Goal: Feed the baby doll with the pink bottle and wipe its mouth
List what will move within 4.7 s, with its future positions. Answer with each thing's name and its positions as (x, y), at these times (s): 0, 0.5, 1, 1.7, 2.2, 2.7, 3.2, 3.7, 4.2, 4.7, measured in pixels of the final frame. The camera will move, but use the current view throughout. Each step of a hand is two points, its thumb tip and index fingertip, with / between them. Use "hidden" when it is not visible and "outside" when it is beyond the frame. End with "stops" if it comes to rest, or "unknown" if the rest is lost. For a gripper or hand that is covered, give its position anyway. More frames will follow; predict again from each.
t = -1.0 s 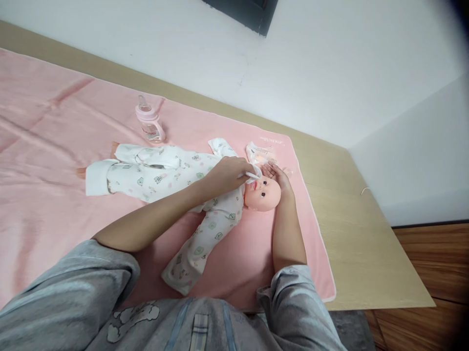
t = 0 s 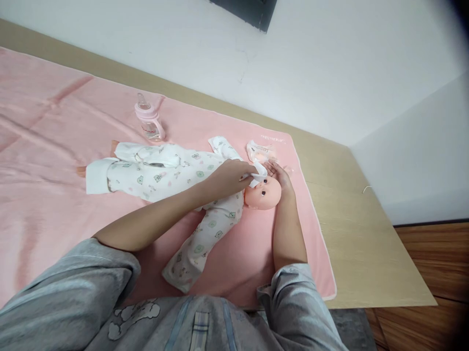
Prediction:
white folded wipe: (259, 173) (258, 172) (255, 181) (254, 180) (253, 173) (257, 172) (258, 169) (259, 174) (259, 170) (245, 152)
left hand: (249, 177)/(251, 184) (247, 176)/(252, 181) (246, 184)/(244, 192) (246, 182)/(240, 187) (244, 178)/(241, 183) (244, 175)/(250, 180) (243, 173)/(253, 178) (247, 179)/(254, 185) (245, 175)/(253, 179) (226, 150)/(238, 152)
right hand: (272, 163)/(270, 161) (272, 163)/(270, 161) (272, 163)/(270, 161) (272, 163)/(270, 162) (271, 163)/(270, 162) (271, 163)/(270, 162) (272, 163)/(270, 161) (271, 163)/(270, 161) (271, 162)/(269, 161) (252, 166)/(253, 164)

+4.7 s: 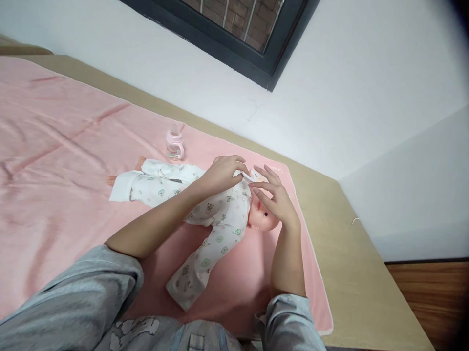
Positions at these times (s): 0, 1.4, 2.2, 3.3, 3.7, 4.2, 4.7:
pink baby bottle: (175, 143) (175, 143) (174, 144) (189, 134) (239, 163) (250, 182) (251, 180)
clear bottle cap: (287, 194) (287, 194) (285, 197) (291, 197) (314, 176) (274, 172) (268, 173)
white folded wipe: (249, 176) (263, 176) stops
left hand: (239, 174)/(248, 176) (172, 135)/(156, 116) (176, 151)/(172, 132) (191, 142)/(190, 124) (237, 175)/(247, 148) (245, 195)/(261, 166) (253, 191)/(262, 162)
right hand: (260, 188)/(261, 188) (288, 185)/(286, 180) (281, 199)/(295, 193) (289, 194)/(299, 195) (309, 176)/(323, 170) (267, 184)/(282, 158) (247, 188)/(281, 157)

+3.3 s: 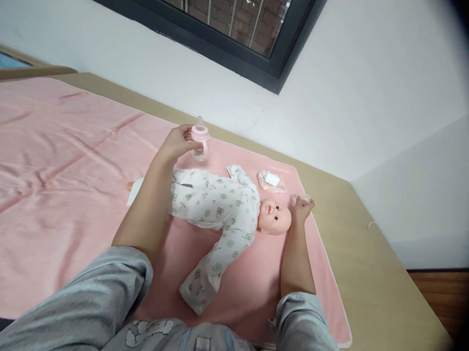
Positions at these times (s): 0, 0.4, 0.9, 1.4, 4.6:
pink baby bottle: (200, 140) (250, 167) (261, 186) (262, 184) (302, 194)
clear bottle cap: (301, 200) (327, 179) (286, 177) (280, 178) (315, 188)
left hand: (202, 147)/(201, 130) (248, 179)/(257, 152) (256, 199)/(271, 170) (264, 195)/(273, 167) unknown
right hand: (299, 197)/(310, 198) (321, 179)/(335, 172) (279, 188)/(294, 162) (259, 192)/(292, 160) (321, 209)/(321, 207)

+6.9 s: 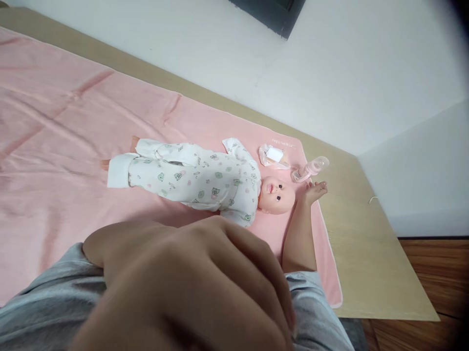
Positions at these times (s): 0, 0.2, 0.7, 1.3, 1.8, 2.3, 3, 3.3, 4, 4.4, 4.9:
pink baby bottle: (305, 171) (305, 171) (305, 171) (305, 171) (305, 171) (306, 172) (293, 147) (276, 149) (267, 158) (267, 159) (226, 118)
clear bottle cap: (320, 164) (320, 164) (320, 164) (320, 164) (320, 164) (320, 165) (324, 134) (298, 136) (294, 152) (308, 152) (317, 167)
left hand: (283, 349)/outside outside (267, 331)/(242, 330) (254, 314)/(233, 322) (254, 315)/(235, 321) (246, 267)/(244, 275) (273, 173)/(287, 140) (274, 171)/(278, 125) (263, 173)/(280, 133) (259, 173)/(278, 133) (225, 133)/(232, 104)
right hand: (324, 184)/(320, 183) (325, 184)/(321, 183) (325, 184)/(321, 182) (324, 183)/(318, 180) (313, 172)/(324, 171) (304, 170)/(324, 171) (299, 152)/(326, 137) (274, 159)/(303, 134) (285, 163)/(313, 134) (307, 161)/(335, 134) (311, 165)/(328, 160)

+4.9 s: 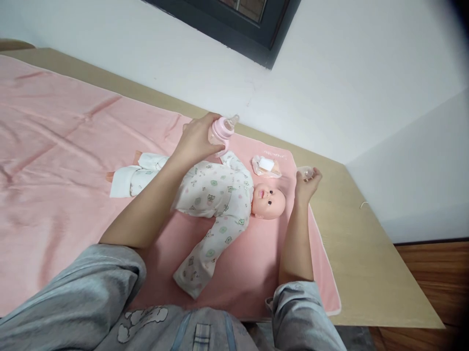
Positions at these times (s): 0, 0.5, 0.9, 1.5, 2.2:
pink baby bottle: (220, 134) (182, 130) (179, 134) (180, 136) hidden
clear bottle cap: (306, 175) (289, 186) (288, 186) (288, 186) hidden
left hand: (219, 146)/(224, 122) (198, 136)/(181, 118) (197, 139)/(176, 124) (196, 145)/(177, 128) (213, 129)/(210, 99)
right hand: (299, 173)/(314, 167) (288, 182)/(299, 180) (292, 181)/(300, 181) (294, 182)/(299, 181) (283, 179)/(276, 182)

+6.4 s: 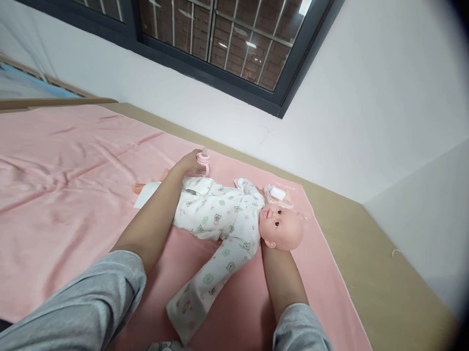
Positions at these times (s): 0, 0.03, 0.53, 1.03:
pink baby bottle: (203, 163) (203, 162) (209, 155) (218, 156)
left hand: (203, 171)/(204, 157) (203, 171)/(205, 158) (212, 160)/(210, 146) (223, 161)/(220, 148)

